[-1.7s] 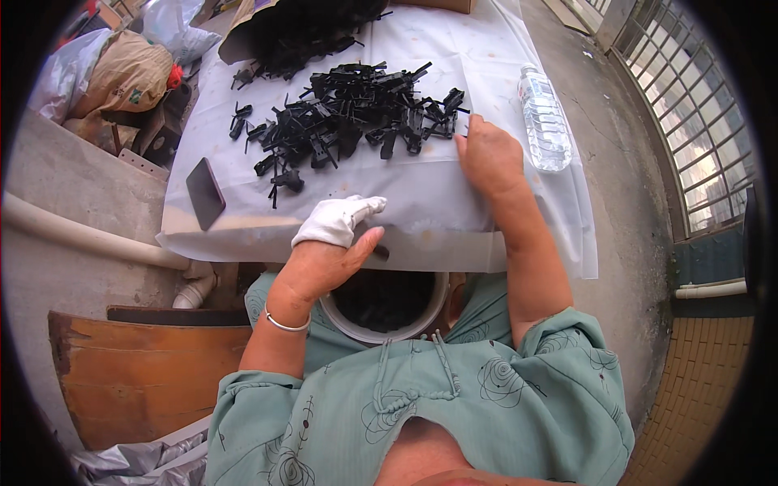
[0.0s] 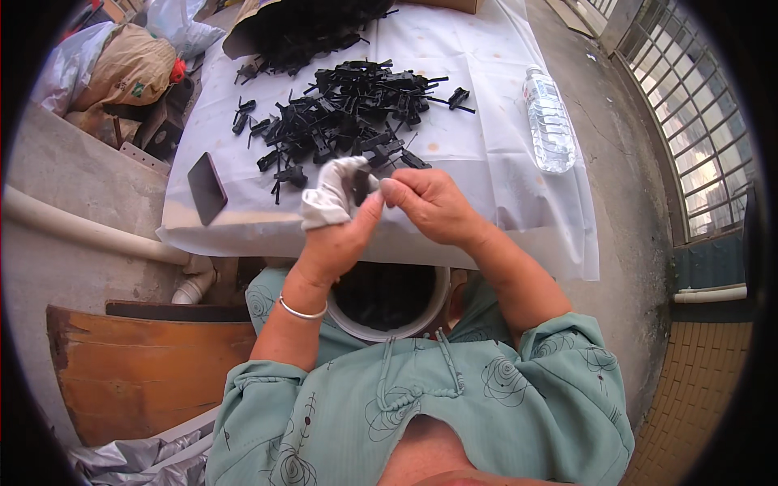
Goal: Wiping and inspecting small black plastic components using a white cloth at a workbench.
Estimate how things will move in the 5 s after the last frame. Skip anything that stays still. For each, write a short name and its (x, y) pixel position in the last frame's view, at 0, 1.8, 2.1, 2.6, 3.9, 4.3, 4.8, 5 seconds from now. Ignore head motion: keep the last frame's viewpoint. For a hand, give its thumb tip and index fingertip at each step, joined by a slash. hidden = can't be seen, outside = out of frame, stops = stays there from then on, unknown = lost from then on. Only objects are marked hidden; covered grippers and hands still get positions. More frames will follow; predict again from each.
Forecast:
small black plastic part: (413, 160) (385, 194) (382, 187) (365, 189) hidden hidden hidden hidden
small black plastic part: hidden (391, 148) (391, 148) (391, 148) (394, 149) (391, 175) (376, 193) (385, 201)
left hand: (374, 188)/(367, 164) (381, 186)/(388, 173) (386, 199)/(386, 178) (373, 196)/(363, 167) (375, 215)/(374, 190) (383, 190)/(371, 161) (375, 195)/(369, 166) (380, 202)/(379, 177)
right hand: (384, 187)/(388, 196) (395, 199)/(394, 181) (387, 180)/(395, 191) (379, 191)/(384, 202) (409, 158)/(425, 158) (391, 205)/(401, 214) (376, 232)/(391, 222) (380, 192)/(399, 193)

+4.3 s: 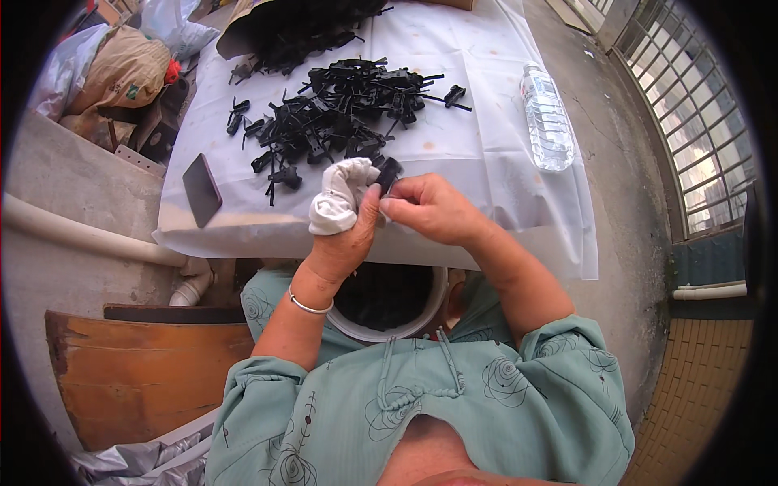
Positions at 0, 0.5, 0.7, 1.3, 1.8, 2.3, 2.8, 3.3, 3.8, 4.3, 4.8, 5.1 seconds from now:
small black plastic part: (387, 175) (371, 194) (380, 202) (363, 197) (342, 187) (357, 193) (340, 202) (336, 228) hidden hidden hidden hidden
small black plastic part: hidden hidden hidden hidden hidden (366, 155) (366, 155) (366, 155) (350, 181) (370, 201) (354, 198) (333, 186)
left hand: (378, 191)/(366, 162) (370, 196)/(363, 167) (375, 203)/(374, 177) (370, 207)/(363, 179) (347, 187)/(349, 163) (366, 205)/(370, 182) (347, 214)/(352, 191) (346, 234)/(347, 215) (336, 182)/(342, 174) (363, 201)/(360, 182) (358, 203)/(353, 183) (343, 193)/(336, 175)
right hand: (387, 206)/(396, 214) (371, 234)/(386, 224) (375, 193)/(394, 193) (368, 189)/(375, 207) (380, 203)/(384, 199) (372, 196)/(383, 205) (347, 200)/(355, 218) (357, 178)/(365, 196) (375, 196)/(368, 181) (362, 188)/(378, 187) (359, 192)/(372, 209) (370, 197)/(374, 201)

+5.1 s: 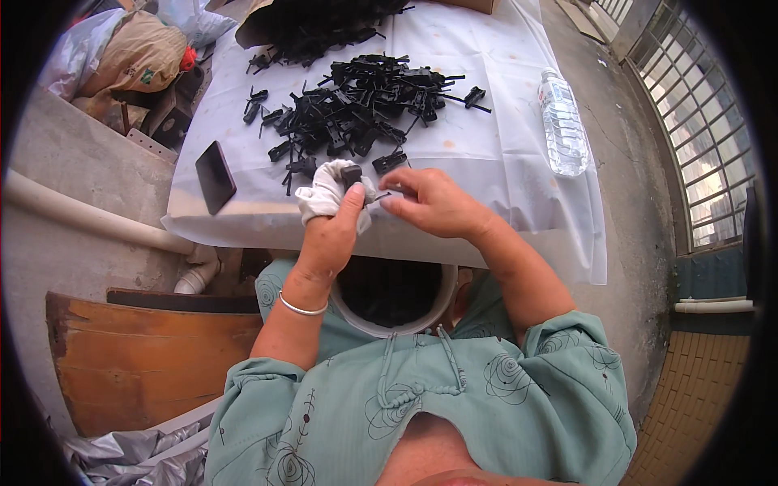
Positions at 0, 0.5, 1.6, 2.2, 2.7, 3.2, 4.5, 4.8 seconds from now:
small black plastic part: (353, 179) (374, 189) hidden hidden hidden hidden hidden hidden
small black plastic part: (389, 162) (389, 162) (389, 162) (379, 175) (374, 183) (364, 195) hidden hidden
left hand: (363, 185)/(356, 167) (378, 199)/(386, 173) (383, 217)/(385, 200) (368, 177)/(367, 166) (380, 196)/(377, 171) (369, 203)/(362, 180) (360, 211)/(363, 187) (366, 212)/(360, 193)
right hand: (389, 191)/(393, 195) (385, 189)/(395, 196) (398, 146)/(411, 150) (377, 202)/(387, 193) (386, 179)/(396, 189) (366, 189)/(372, 206) (361, 201)/(373, 213) (387, 152)/(401, 153)

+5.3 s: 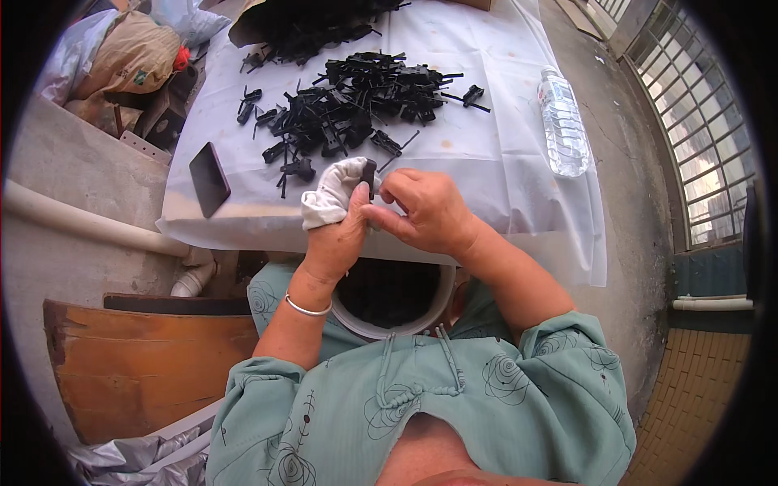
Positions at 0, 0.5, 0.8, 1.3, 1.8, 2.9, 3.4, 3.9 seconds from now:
small black plastic part: (368, 177) (370, 188) (368, 195) (345, 184) (362, 193) hidden hidden hidden
small black plastic part: (387, 142) (387, 142) (387, 142) (387, 142) (387, 142) (379, 168) (382, 186) (372, 190)
left hand: (367, 186)/(363, 169) (374, 199)/(373, 182) (373, 199)/(370, 179) (350, 187)/(347, 169) (371, 203)/(379, 180) (366, 203)/(365, 182) (380, 195)/(384, 172) (375, 198)/(375, 172)
right hand: (373, 201)/(395, 197) (387, 179)/(399, 191) (373, 191)/(382, 206) (387, 203)/(389, 196) (380, 190)/(390, 194) (407, 194)/(413, 191) (381, 182)/(394, 189) (378, 188)/(381, 205)

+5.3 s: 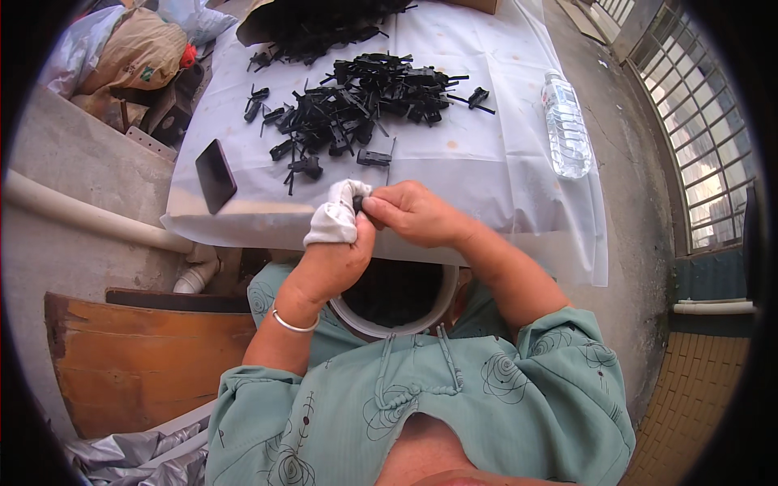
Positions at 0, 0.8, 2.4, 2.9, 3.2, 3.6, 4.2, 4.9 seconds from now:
small black plastic part: (373, 158) (372, 186) (361, 191) (362, 205) (354, 194) (335, 219) hidden hidden
small black plastic part: (305, 166) (305, 166) (305, 166) (305, 166) (305, 166) (305, 166) (310, 164) (328, 223)
left hand: (363, 215)/(364, 192) (368, 178)/(368, 165) (364, 198)/(360, 175) (360, 206)/(367, 181) (361, 206)/(367, 184) (343, 229)/(344, 205) (347, 256)/(349, 225) (331, 211)/(341, 198)
right hand: (367, 202)/(376, 215) (371, 209)/(390, 201) (364, 190)/(367, 204) (373, 201)/(375, 193) (373, 195)/(382, 199) (343, 218)/(355, 229) (323, 173)/(330, 162) (350, 225)/(334, 207)

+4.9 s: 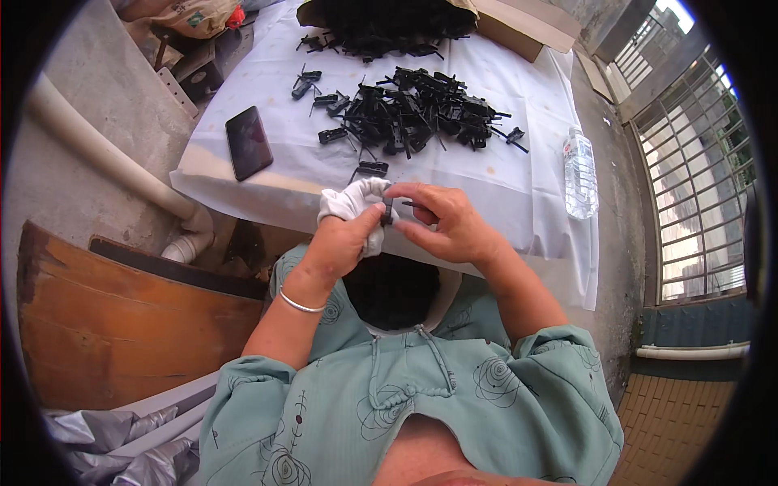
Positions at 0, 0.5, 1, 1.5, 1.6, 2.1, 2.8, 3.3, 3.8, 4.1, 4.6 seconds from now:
small black plastic part: (387, 213) (378, 203) (361, 215) (350, 217) (346, 216) (349, 220) hidden hidden hidden hidden hidden
small black plastic part: (372, 169) (372, 169) (372, 169) (372, 169) (372, 169) (372, 169) (372, 169) (374, 199) (385, 197) (385, 206) (389, 206)
left hand: (382, 203)/(391, 194) (384, 214)/(382, 191) (369, 218)/(359, 195) (353, 228)/(362, 203) (354, 230)/(366, 206) (355, 229)/(360, 211) (354, 223)/(362, 197) (376, 206)/(379, 190) (388, 209)/(388, 186) (391, 212)/(393, 187) (390, 206)/(397, 184)
right hand: (400, 220)/(392, 199) (389, 203)/(394, 212) (378, 210)/(377, 221) (365, 218)/(369, 206) (362, 216)/(367, 209) (359, 221)/(367, 236) (388, 171)/(396, 165) (390, 224)/(392, 200) (399, 202)/(404, 211) (395, 206)/(396, 221) (415, 214)/(416, 205)

